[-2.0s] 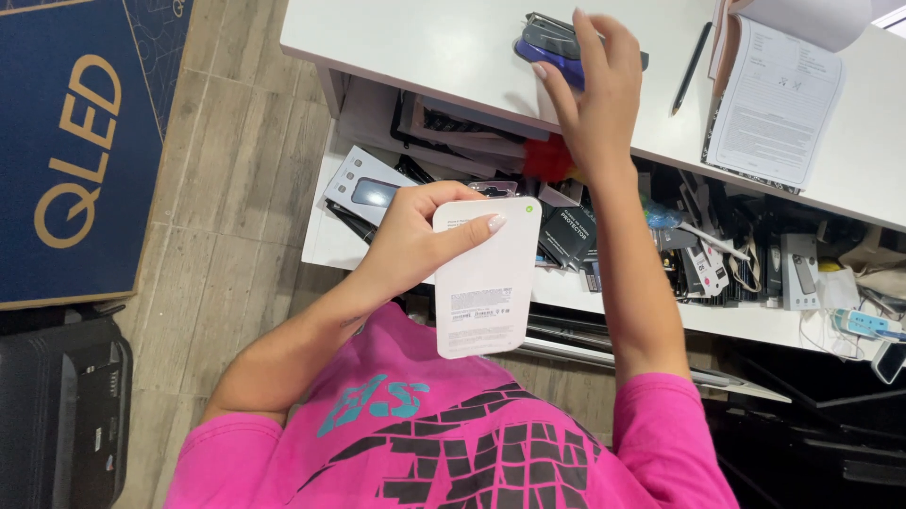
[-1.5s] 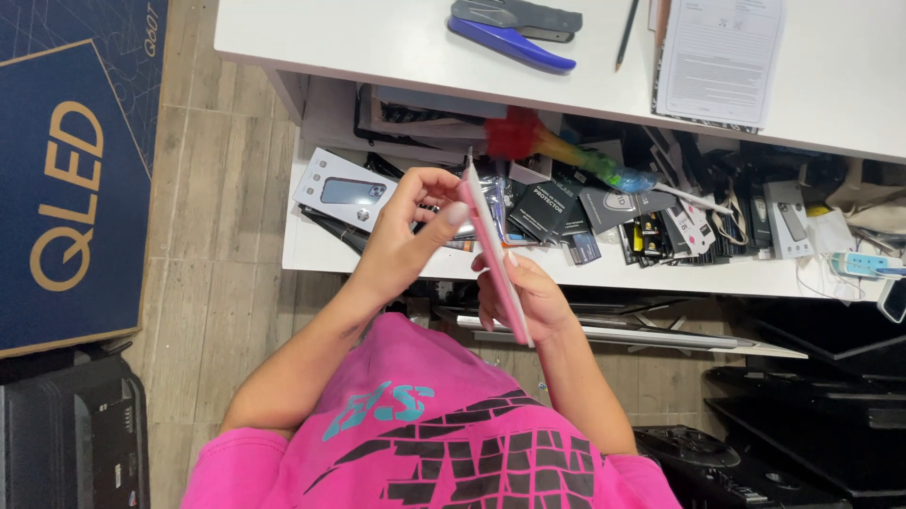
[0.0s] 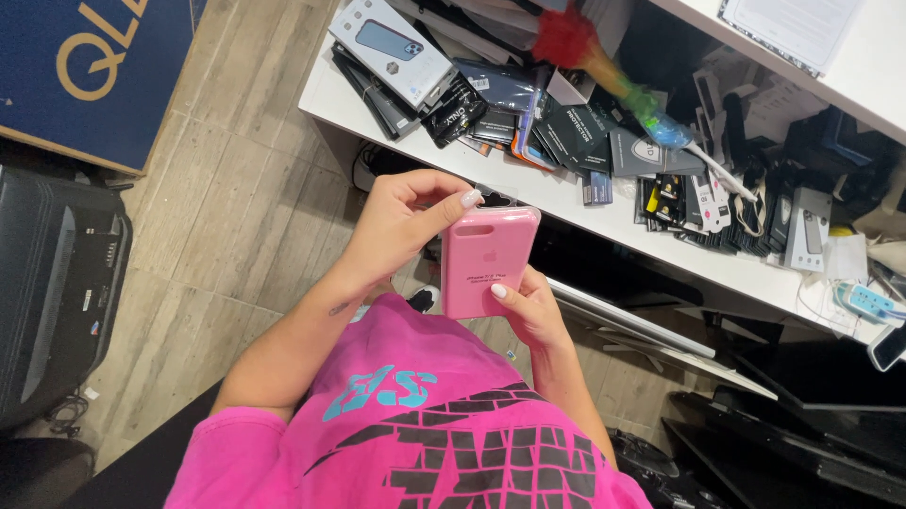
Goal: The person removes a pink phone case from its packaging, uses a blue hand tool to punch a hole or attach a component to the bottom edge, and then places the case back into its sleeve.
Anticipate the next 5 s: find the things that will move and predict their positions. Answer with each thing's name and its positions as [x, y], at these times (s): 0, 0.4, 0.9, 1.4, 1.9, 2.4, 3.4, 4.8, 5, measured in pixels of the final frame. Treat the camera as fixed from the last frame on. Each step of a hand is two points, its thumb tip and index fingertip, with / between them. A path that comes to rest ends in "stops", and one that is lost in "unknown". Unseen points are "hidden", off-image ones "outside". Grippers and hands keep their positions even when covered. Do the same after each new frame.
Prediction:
pink phone case in white-backed retail packaging: [487, 263] [513, 292] [535, 314] [539, 332] [538, 343] [544, 349] [536, 345] [556, 346] [553, 339]
left hand: [472, 195]/[476, 195] [516, 220]/[519, 226] [541, 243]/[550, 252] [560, 280]/[561, 287] [564, 298]/[573, 299] [565, 315]/[578, 313] [583, 263]/[588, 271] [585, 322]/[585, 319] [574, 314]/[576, 311]
right hand: [496, 286]/[490, 267] [513, 311]/[506, 291] [528, 338]/[523, 317] [579, 310]/[561, 293] [589, 312]/[563, 318] [593, 324]/[569, 330] [556, 272]/[542, 283] [583, 314]/[580, 315] [577, 310]/[579, 308]

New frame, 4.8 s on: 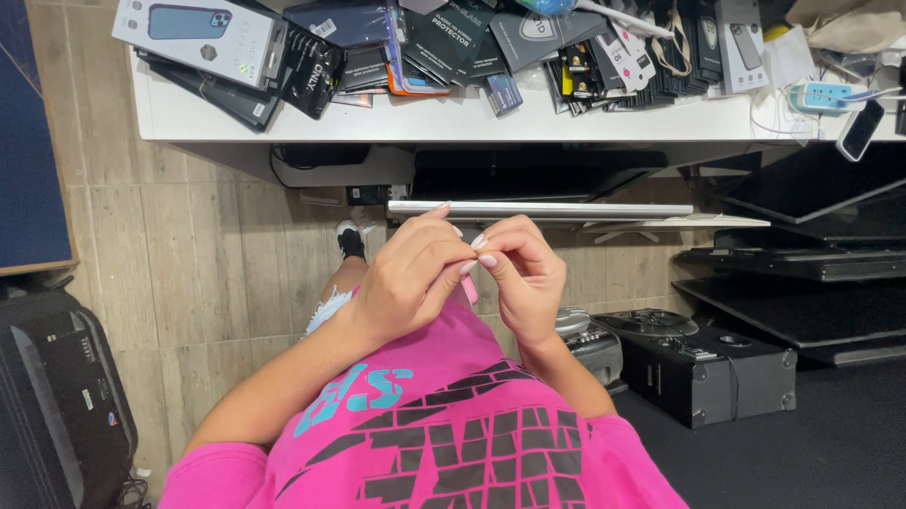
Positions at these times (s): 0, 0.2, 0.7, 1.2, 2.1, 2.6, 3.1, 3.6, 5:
pink phone case in white-backed retail packaging: [460, 294] [456, 288] [453, 279] [458, 281] [327, 108] [277, 46] [268, 27] [268, 36] [270, 35]
left hand: [474, 260]/[476, 255] [461, 256]/[464, 252] [453, 249]/[459, 249] [457, 248]/[462, 250] [317, 55]/[328, 57] outside outside outside [283, 4]/outside
right hand: [479, 248]/[480, 250] [473, 247]/[477, 243] [470, 260]/[474, 251] [478, 251]/[481, 242] [365, 94]/[367, 81] [328, 27]/[327, 11] [319, 17]/[318, 6] [316, 23]/[315, 14] [322, 29]/[322, 27]

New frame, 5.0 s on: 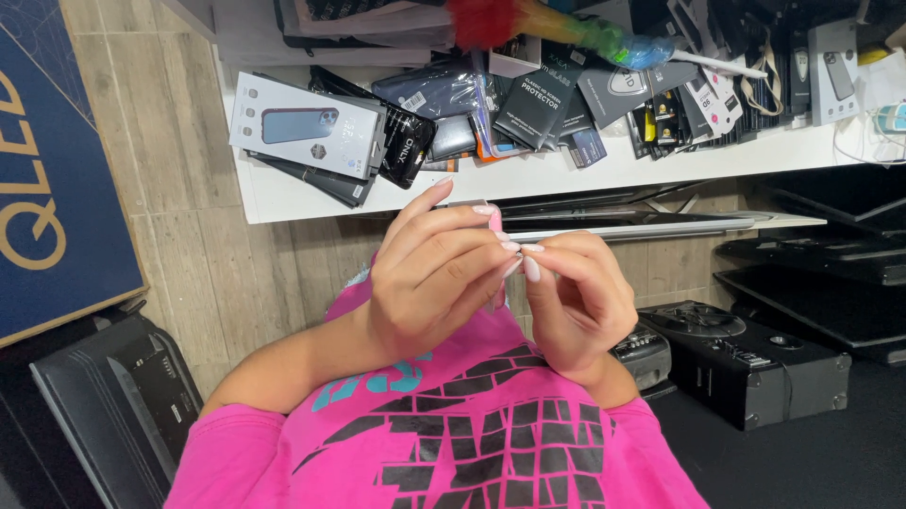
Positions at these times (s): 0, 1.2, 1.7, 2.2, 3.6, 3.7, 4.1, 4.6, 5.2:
pink phone case in white-backed retail packaging: [493, 276] [502, 271] [505, 275] [506, 277] [484, 298] [484, 297] [497, 287] [496, 295] [496, 303]
left hand: [515, 261]/[514, 251] [524, 256]/[526, 248] [529, 263]/[532, 257] [533, 267]/[537, 259] [515, 268]/[523, 265] [510, 265]/[520, 259] [501, 256]/[517, 252] [506, 266]/[523, 257] [504, 273]/[517, 264]
right hand: [530, 256]/[530, 253] [542, 247]/[552, 248] [546, 246]/[554, 244] [547, 249]/[553, 246] [538, 257]/[541, 254] [539, 254]/[538, 249] [544, 268]/[545, 258] [535, 269]/[547, 265] [529, 282]/[549, 262]

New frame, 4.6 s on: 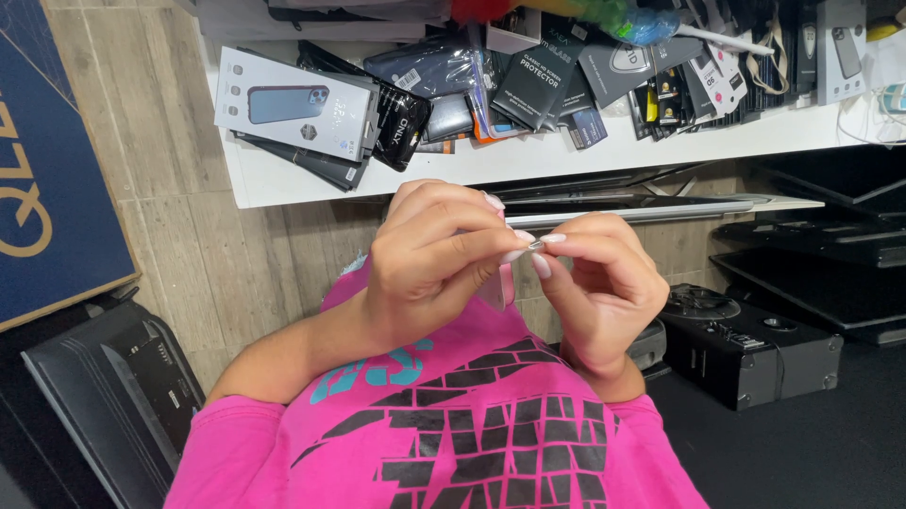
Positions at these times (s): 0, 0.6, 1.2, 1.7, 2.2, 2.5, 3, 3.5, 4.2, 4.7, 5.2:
pink phone case in white-backed retail packaging: [495, 280] [496, 288] [490, 296] [482, 304] [482, 299] [482, 301] [477, 296] [467, 281] [473, 252] [483, 265] [470, 285]
left hand: [507, 249]/[525, 239] [505, 256]/[519, 247] [509, 263]/[524, 254] [504, 266]/[515, 265] [502, 262]/[515, 258] [501, 263]/[511, 261] [497, 256]/[506, 253] [486, 233]/[493, 233] [461, 219]/[480, 207] [473, 237]/[493, 219] [475, 233]/[484, 227]
right hand: [537, 252]/[549, 248] [530, 266]/[551, 244] [533, 265]/[537, 237] [522, 281]/[524, 259] [514, 278]/[539, 250] [509, 273]/[529, 259] [532, 249]/[534, 256] [533, 236]/[532, 229] [514, 233]/[505, 224] [512, 234]/[499, 248] [508, 226]/[522, 222]

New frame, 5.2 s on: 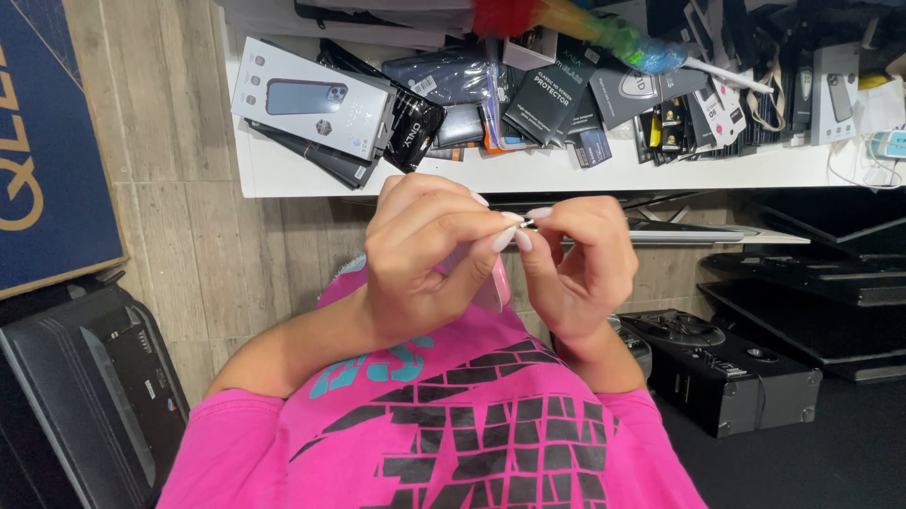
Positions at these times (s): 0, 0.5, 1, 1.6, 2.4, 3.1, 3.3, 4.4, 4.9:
pink phone case in white-backed retail packaging: [488, 281] [484, 290] [483, 250] [467, 265] [451, 295] [449, 304] [449, 304] [430, 305] [445, 294]
left hand: [501, 229]/[510, 225] [508, 199]/[513, 202] [484, 171]/[495, 173] [480, 196]/[492, 194] [474, 235]/[478, 226] [479, 256]/[476, 242] [479, 260]/[476, 247] [460, 233]/[462, 218] [477, 224]/[475, 212]
right hand: [528, 227]/[541, 225] [565, 195]/[541, 199] [540, 175]/[535, 182] [490, 263]/[494, 225] [534, 236]/[499, 241] [490, 255]/[500, 248] [489, 251]/[498, 247] [477, 220]/[470, 218] [495, 210]/[488, 213]

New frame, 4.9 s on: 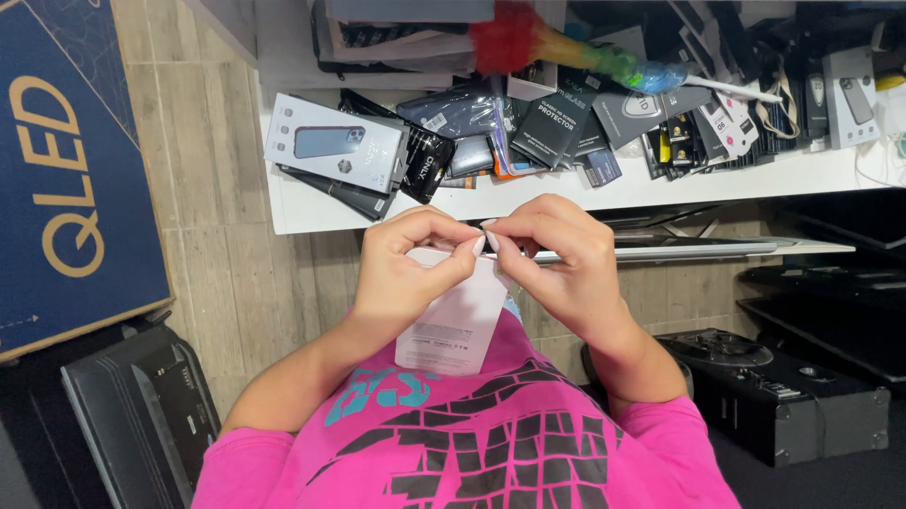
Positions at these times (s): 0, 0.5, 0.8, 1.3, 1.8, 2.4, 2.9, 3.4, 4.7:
pink phone case in white-backed retail packaging: [454, 311] [471, 296] [473, 295] [469, 298] [472, 298] [475, 302] stops
left hand: [481, 246]/[479, 234] [502, 234]/[503, 227] [507, 235]/[507, 230] [505, 241]/[508, 231] [509, 240]/[512, 233] [513, 245]/[515, 240] [510, 253]/[513, 245] [508, 258]/[510, 249] [508, 255]/[509, 238]
right hand: [497, 231]/[490, 234] [520, 224]/[515, 222] [524, 227]/[522, 227] [521, 234]/[519, 231] [526, 233]/[519, 233] [531, 240]/[526, 233] [525, 252]/[528, 252] [530, 256]/[534, 256] [527, 252]/[527, 254]

